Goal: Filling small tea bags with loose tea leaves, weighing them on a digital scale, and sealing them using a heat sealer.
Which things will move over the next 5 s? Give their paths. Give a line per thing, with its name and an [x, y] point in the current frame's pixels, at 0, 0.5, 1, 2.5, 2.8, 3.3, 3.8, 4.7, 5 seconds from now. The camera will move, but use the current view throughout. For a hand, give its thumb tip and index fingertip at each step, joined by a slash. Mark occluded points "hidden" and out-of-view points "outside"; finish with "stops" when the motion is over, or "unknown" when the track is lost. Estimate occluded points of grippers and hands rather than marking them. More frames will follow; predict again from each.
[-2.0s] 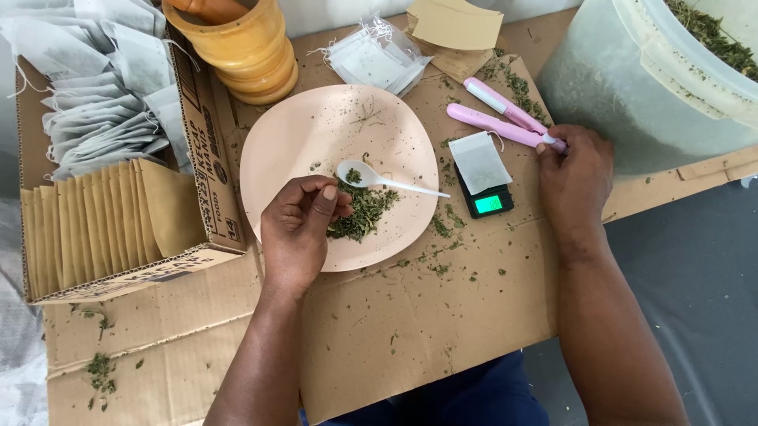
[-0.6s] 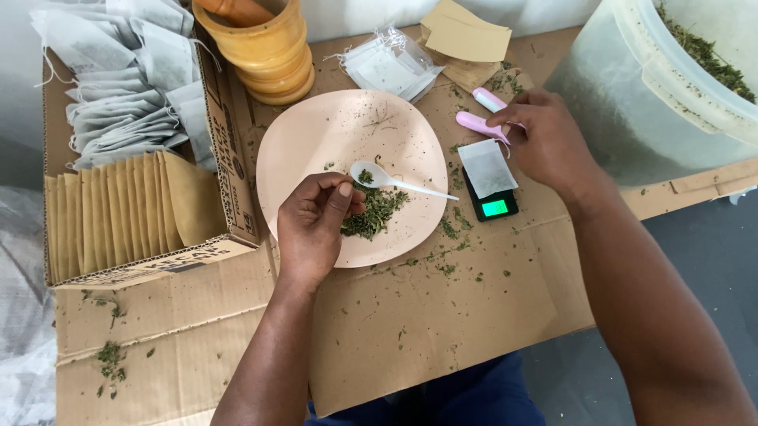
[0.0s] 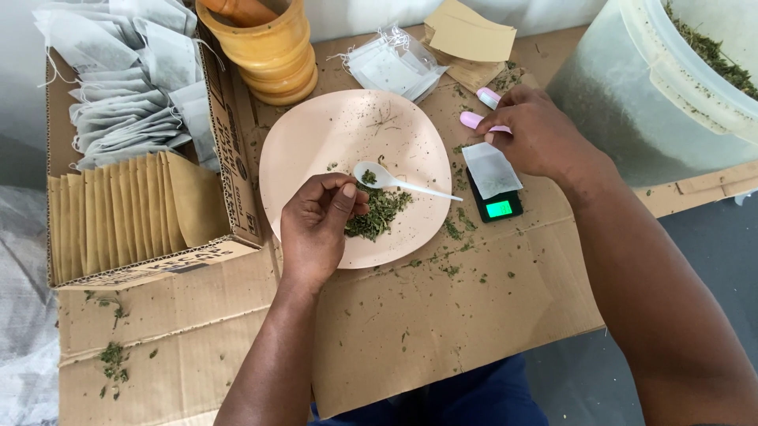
white drawstring tea bag: [491, 169] [491, 170] [494, 174] [319, 179] [325, 181] [343, 188] [353, 185] [369, 183] [368, 181]
white plastic spoon: [397, 182] [397, 182] [397, 182] [394, 181] [396, 171] [377, 148] [388, 159] [399, 173] [399, 168]
left hand: [350, 186]/[355, 183] [350, 187]/[355, 183] [345, 186]/[352, 181] [305, 173]/[306, 171] [307, 174]/[311, 175] [325, 184]/[315, 205] [348, 198]/[334, 153] [357, 206]/[336, 162] [356, 206]/[337, 164]
right hand: [489, 134]/[480, 131] [487, 138]/[480, 136] [492, 147]/[486, 144] [407, 189]/[407, 179] [414, 180]/[415, 174] [396, 144]/[397, 137] [410, 153]/[402, 152] [405, 170]/[402, 164] [411, 167]/[405, 153]

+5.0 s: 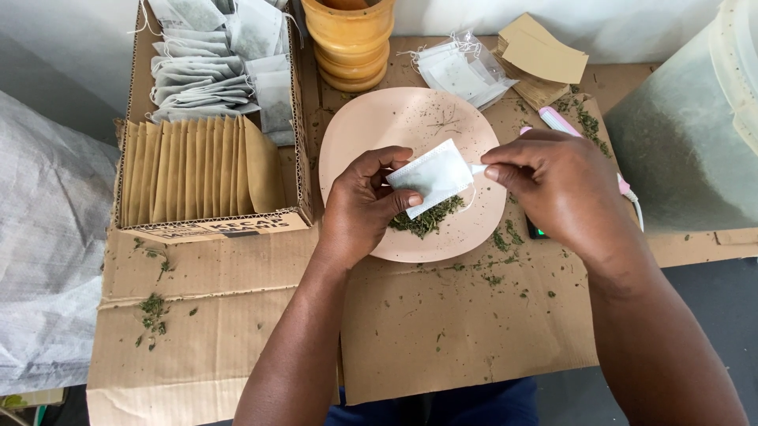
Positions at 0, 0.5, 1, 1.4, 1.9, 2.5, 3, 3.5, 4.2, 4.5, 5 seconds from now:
white drawstring tea bag: [431, 178] [430, 179] [429, 179] [423, 177] [404, 163] [390, 158] [418, 170] [430, 195] [433, 198] [424, 188] [428, 192]
white plastic spoon: [474, 169] [474, 172] [478, 169] [486, 163] [490, 159] [445, 184] [452, 187] [459, 190] stops
left hand: [419, 199]/[408, 156] [419, 196]/[411, 159] [418, 194]/[410, 159] [410, 192]/[405, 157] [396, 180]/[388, 141] [374, 154]/[378, 148] [400, 166]/[406, 160] [432, 187]/[430, 179] [435, 189]/[433, 182] [422, 182]/[419, 178] [429, 186]/[427, 180]
right hand: [488, 170]/[482, 156] [489, 170]/[483, 159] [495, 168]/[489, 158] [504, 164]/[497, 149] [511, 163]/[505, 150] [464, 194]/[464, 183] [444, 185]/[447, 166] [446, 183]/[446, 173] [460, 188]/[458, 177] [559, 184]/[544, 172] [576, 198]/[560, 190]

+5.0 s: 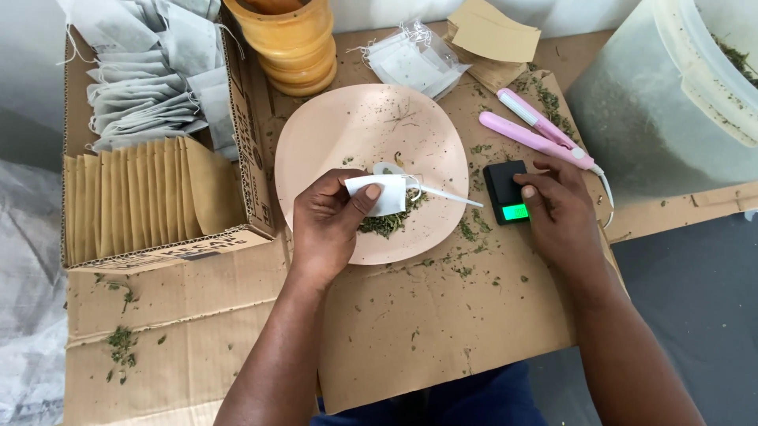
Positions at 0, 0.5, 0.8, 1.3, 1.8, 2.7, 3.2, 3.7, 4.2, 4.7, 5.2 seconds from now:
white drawstring tea bag: [378, 194] [376, 193] [375, 193] [375, 193] [376, 192] [376, 193] [376, 193] [386, 198] [387, 201] [519, 166] [516, 174]
right hand: [533, 181]/[518, 174] [534, 179]/[518, 175] [534, 178]/[518, 174] [533, 181]/[519, 174] [545, 191]/[542, 171] [538, 199]/[537, 175] [539, 201]/[535, 177] [529, 184]/[529, 169] [413, 203]/[412, 192] [544, 166]/[539, 165] [535, 168]/[537, 163]

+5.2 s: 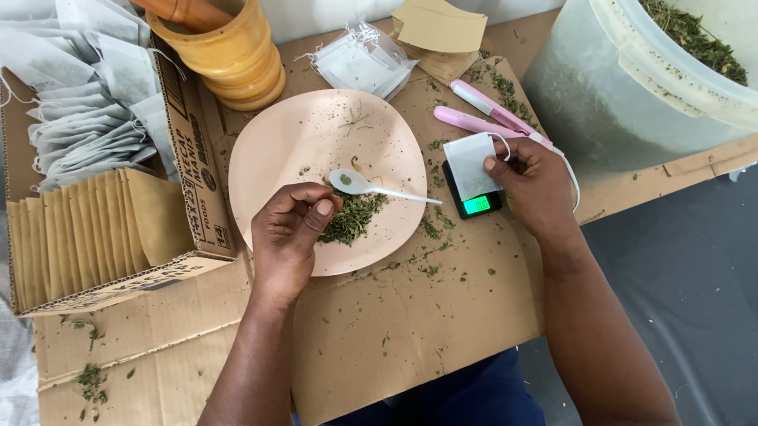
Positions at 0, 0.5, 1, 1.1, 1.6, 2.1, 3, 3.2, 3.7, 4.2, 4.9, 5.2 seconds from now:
right hand: [489, 158]/[491, 152] [482, 158]/[488, 148] [496, 153]/[495, 146] [498, 154]/[497, 146] [525, 150]/[515, 149] [526, 149]/[516, 150] [527, 149]/[516, 151] [526, 149]/[516, 152] [521, 147]/[513, 149] [490, 158]/[493, 148] [480, 164]/[489, 151] [479, 168]/[495, 150]

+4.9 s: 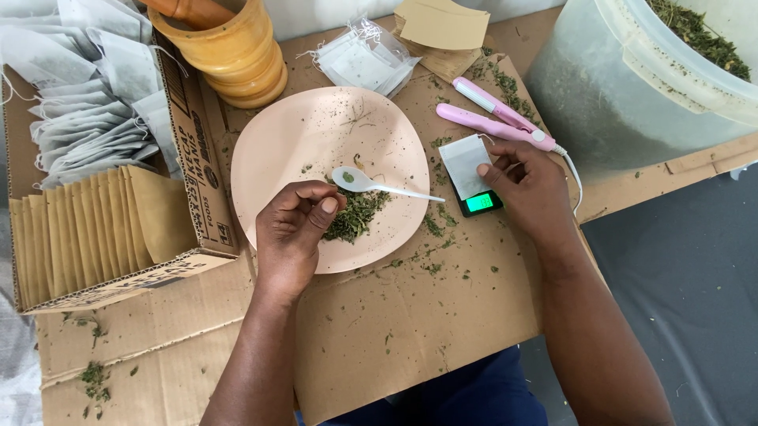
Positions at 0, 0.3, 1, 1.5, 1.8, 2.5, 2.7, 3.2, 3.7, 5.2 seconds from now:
white drawstring tea bag: [468, 166] [475, 162] [435, 170] [324, 181] [303, 174] [288, 169] [285, 164] [288, 167] [289, 169] [310, 175]
left hand: [330, 201]/[332, 190] [329, 201]/[331, 190] [375, 223]/[357, 180] [345, 212]/[336, 183] [323, 199]/[319, 182] [310, 190]/[310, 182] [310, 187]/[310, 183] [313, 188]/[312, 183] [312, 189]/[311, 184] [331, 196]/[330, 184]
right hand: [483, 163]/[492, 150] [482, 166]/[498, 149] [451, 182]/[458, 161] [423, 190]/[423, 169] [500, 159]/[477, 153] [500, 164]/[468, 164] [499, 166]/[470, 166] [498, 164]/[468, 165] [510, 159]/[483, 154] [508, 176]/[506, 148]

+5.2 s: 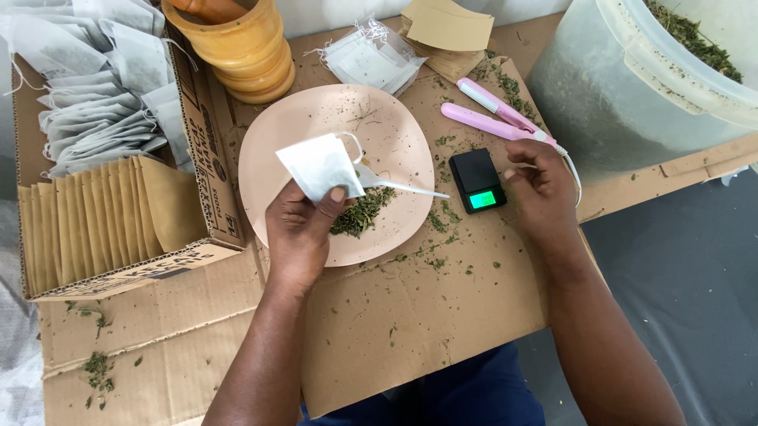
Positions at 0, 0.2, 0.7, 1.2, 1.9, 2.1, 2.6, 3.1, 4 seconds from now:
white drawstring tea bag: [320, 168] [336, 175] [365, 186] [465, 151] [481, 154] [478, 159] stops
left hand: [342, 188]/[340, 177] [354, 200]/[352, 185] [386, 215]/[376, 187] [361, 202]/[360, 187] stops
right hand: [512, 173]/[510, 146] [484, 171]/[481, 153] [398, 209]/[400, 193] [485, 177]/[489, 164] [505, 168]/[508, 160] [498, 170]/[501, 160] [511, 165]/[512, 156] [518, 163]/[515, 157] [519, 164]/[516, 158]

